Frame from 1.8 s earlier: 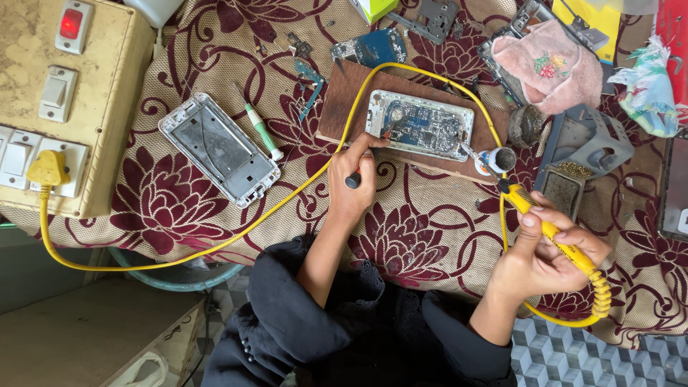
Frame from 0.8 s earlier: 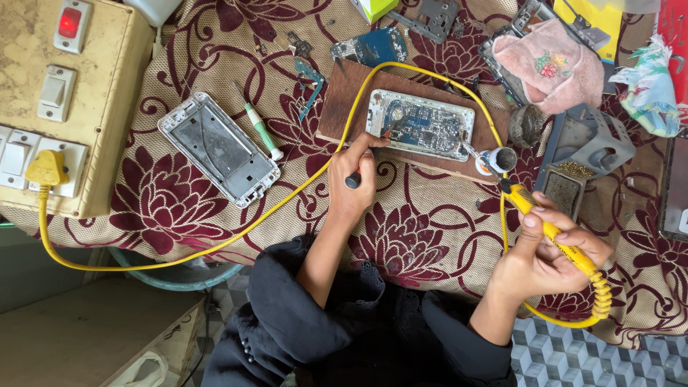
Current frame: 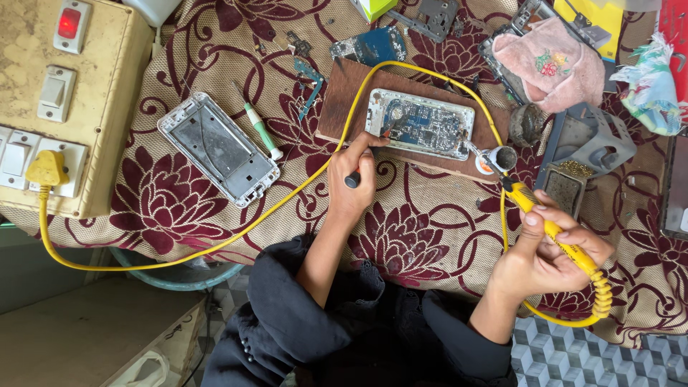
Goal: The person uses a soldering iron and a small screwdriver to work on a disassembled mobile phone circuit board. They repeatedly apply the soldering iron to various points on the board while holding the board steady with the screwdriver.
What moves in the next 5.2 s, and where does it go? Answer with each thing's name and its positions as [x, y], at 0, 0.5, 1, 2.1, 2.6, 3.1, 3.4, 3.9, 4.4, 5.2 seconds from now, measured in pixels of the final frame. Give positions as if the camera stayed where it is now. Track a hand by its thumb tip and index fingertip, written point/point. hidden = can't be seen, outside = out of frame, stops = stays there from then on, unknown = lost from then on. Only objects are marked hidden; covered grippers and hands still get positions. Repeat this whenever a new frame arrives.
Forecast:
yellow soldering iron: [535, 213] [532, 210] [533, 212] [534, 211] [533, 210] [545, 217] [618, 249] [591, 192] [611, 187] [596, 191]
right hand: [540, 211]/[569, 234] [535, 208]/[563, 233] [537, 208]/[566, 233] [538, 208]/[569, 233] [535, 208]/[562, 233] [548, 219]/[577, 243] [628, 242]/[658, 268] [583, 182]/[619, 193] [603, 176]/[642, 184] [594, 181]/[633, 188]

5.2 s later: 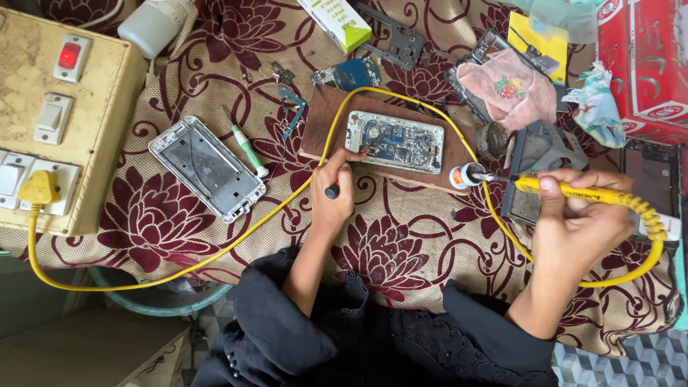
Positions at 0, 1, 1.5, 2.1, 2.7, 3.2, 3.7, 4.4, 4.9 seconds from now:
yellow soldering iron: [548, 188] [583, 246] [489, 216] [484, 215] stops
right hand: [546, 180]/[576, 183] [605, 250]/[628, 276] [499, 222]/[515, 232] [488, 218]/[508, 230] stops

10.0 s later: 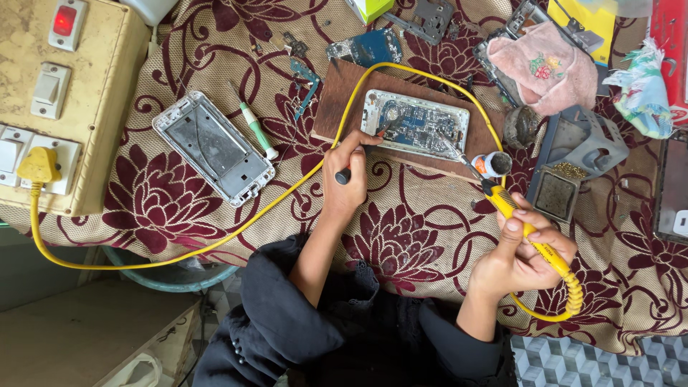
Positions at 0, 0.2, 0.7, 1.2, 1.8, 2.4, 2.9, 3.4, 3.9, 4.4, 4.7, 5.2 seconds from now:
yellow soldering iron: [510, 210] [509, 210] [509, 209] [510, 209] [510, 208] [508, 207] [507, 207] [505, 205] [505, 204] [505, 206] [516, 211] [616, 242]
right hand: [517, 216]/[538, 230] [515, 216]/[537, 230] [515, 217]/[537, 230] [517, 215]/[537, 229] [515, 211]/[536, 228] [515, 212]/[535, 229] [514, 211]/[534, 228] [513, 211]/[533, 225] [512, 210]/[532, 224] [511, 211]/[532, 226] [521, 215]/[543, 233] [638, 253]/[656, 260]

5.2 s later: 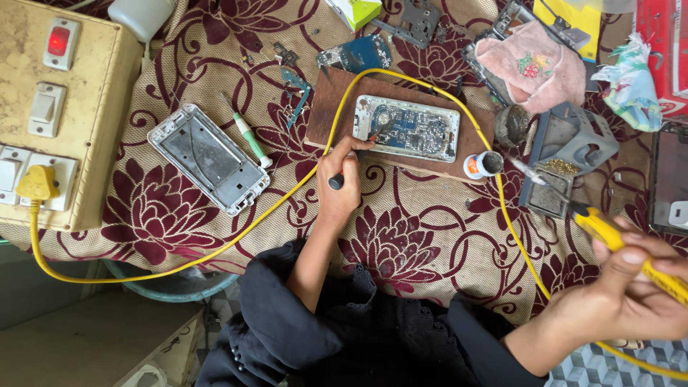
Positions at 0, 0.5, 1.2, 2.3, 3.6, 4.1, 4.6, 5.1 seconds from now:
yellow soldering iron: [608, 236] [582, 195] [580, 186] [567, 227] [501, 205] stops
right hand: [630, 248]/[650, 254] [583, 183]/[606, 197] [577, 171]/[605, 183] [579, 225]/[601, 246] [504, 206]/[529, 221] stops

